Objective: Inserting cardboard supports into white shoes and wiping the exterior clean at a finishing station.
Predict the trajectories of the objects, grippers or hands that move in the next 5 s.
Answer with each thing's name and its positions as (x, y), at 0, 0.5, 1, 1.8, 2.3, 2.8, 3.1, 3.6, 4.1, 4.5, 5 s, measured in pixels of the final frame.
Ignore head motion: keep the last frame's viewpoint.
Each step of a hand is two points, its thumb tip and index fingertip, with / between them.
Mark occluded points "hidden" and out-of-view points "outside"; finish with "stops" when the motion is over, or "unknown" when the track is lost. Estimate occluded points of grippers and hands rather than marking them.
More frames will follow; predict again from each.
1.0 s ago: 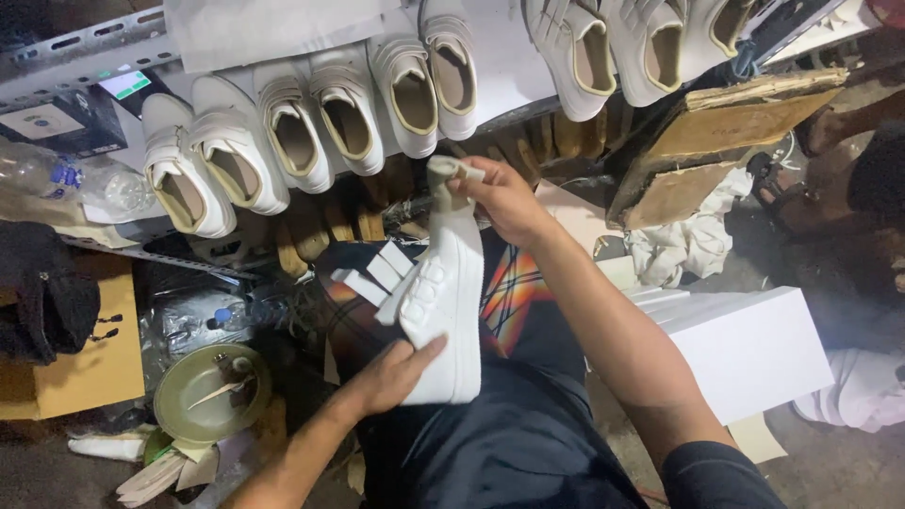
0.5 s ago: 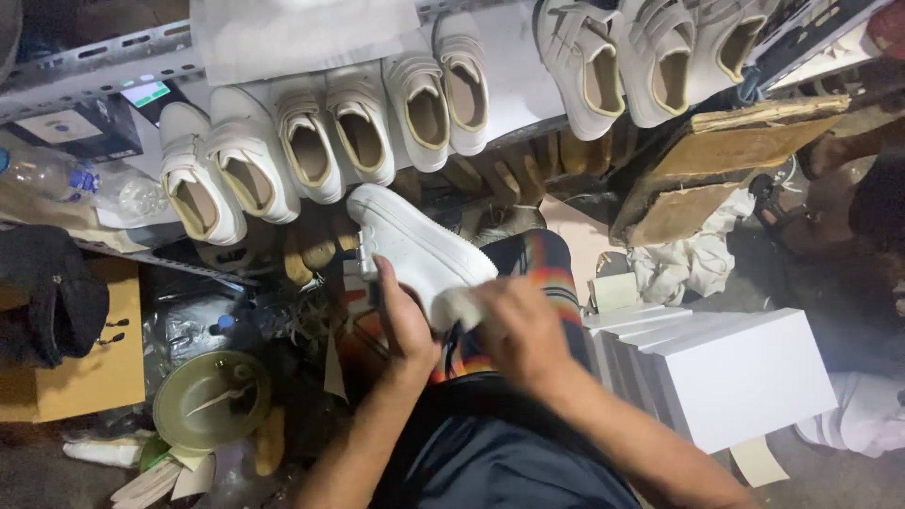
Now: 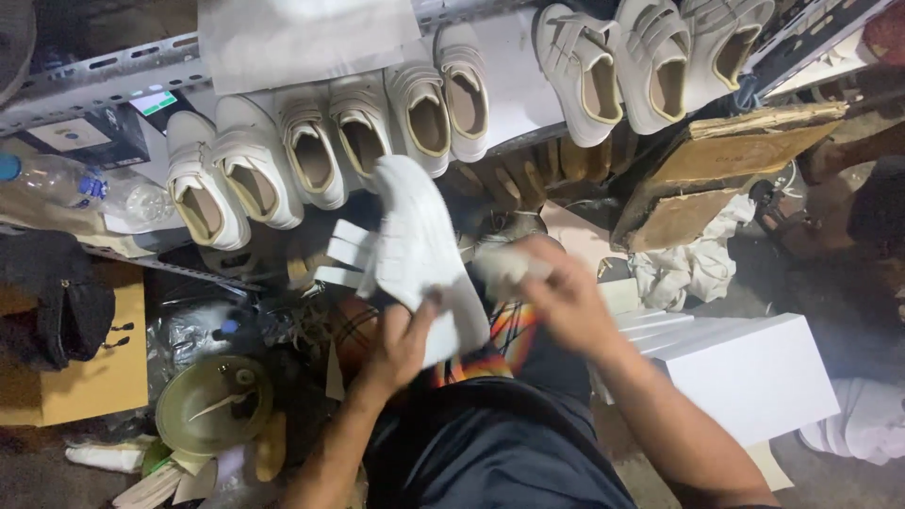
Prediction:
white velcro-strap sneaker: (421, 259) (493, 299) (498, 314) (482, 328) (445, 261) (421, 251) (427, 258) (439, 263) (439, 260) (440, 261) (419, 276)
small beige wiping wad: (505, 270) (501, 182) (519, 182) (534, 248) (573, 228) (536, 262) (536, 265) (521, 260) (469, 278) (448, 291) (508, 241)
left hand: (445, 287)/(450, 330) (532, 410)/(474, 427) (425, 332)/(434, 336) (457, 309)/(486, 327) (415, 250)/(420, 262) (431, 273)/(421, 254) (392, 275)/(432, 262) (444, 301)/(459, 271) (441, 301)/(462, 271) (460, 309)/(461, 304) (415, 305)/(450, 297)
right hand: (505, 278)/(495, 264) (502, 190)/(493, 185) (514, 186)/(504, 183) (542, 256)/(537, 248) (577, 235)/(567, 226) (542, 267)/(535, 259) (543, 271)/(535, 257) (527, 273)/(526, 255) (491, 283)/(480, 265) (468, 302)/(455, 277) (518, 269)/(511, 243)

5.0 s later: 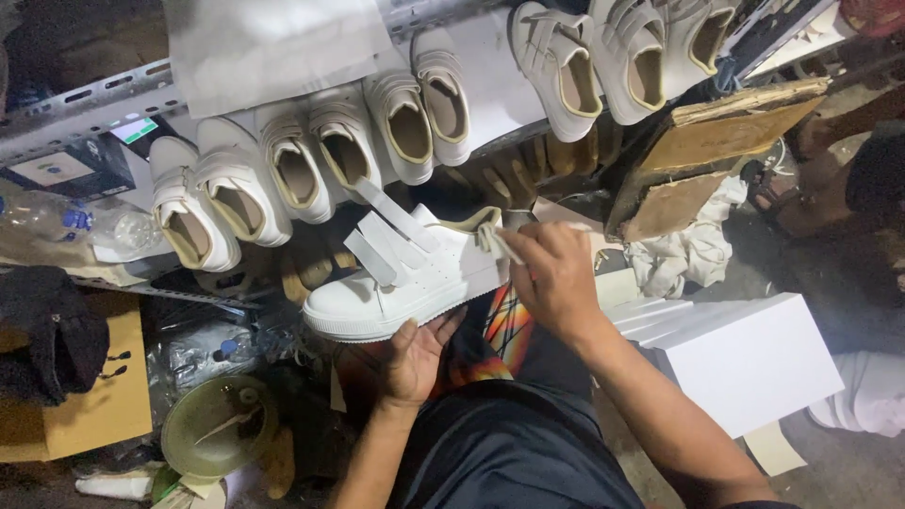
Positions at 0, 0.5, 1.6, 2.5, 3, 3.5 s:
white velcro-strap sneaker: (407, 280) (410, 279) (401, 271) (397, 269) (401, 265) (411, 253)
small beige wiping wad: (493, 239) (468, 239) (526, 216) (482, 255) (456, 265) (387, 304)
left hand: (405, 309)/(439, 298) (426, 315)/(416, 274) (390, 311)/(421, 277) (387, 307)/(412, 276) (417, 298)/(422, 272) (460, 291)/(438, 268)
right hand: (506, 266)/(497, 241) (481, 253)/(469, 238) (530, 226)/(522, 216) (503, 259)/(485, 242) (478, 271)/(459, 253) (417, 314)/(396, 294)

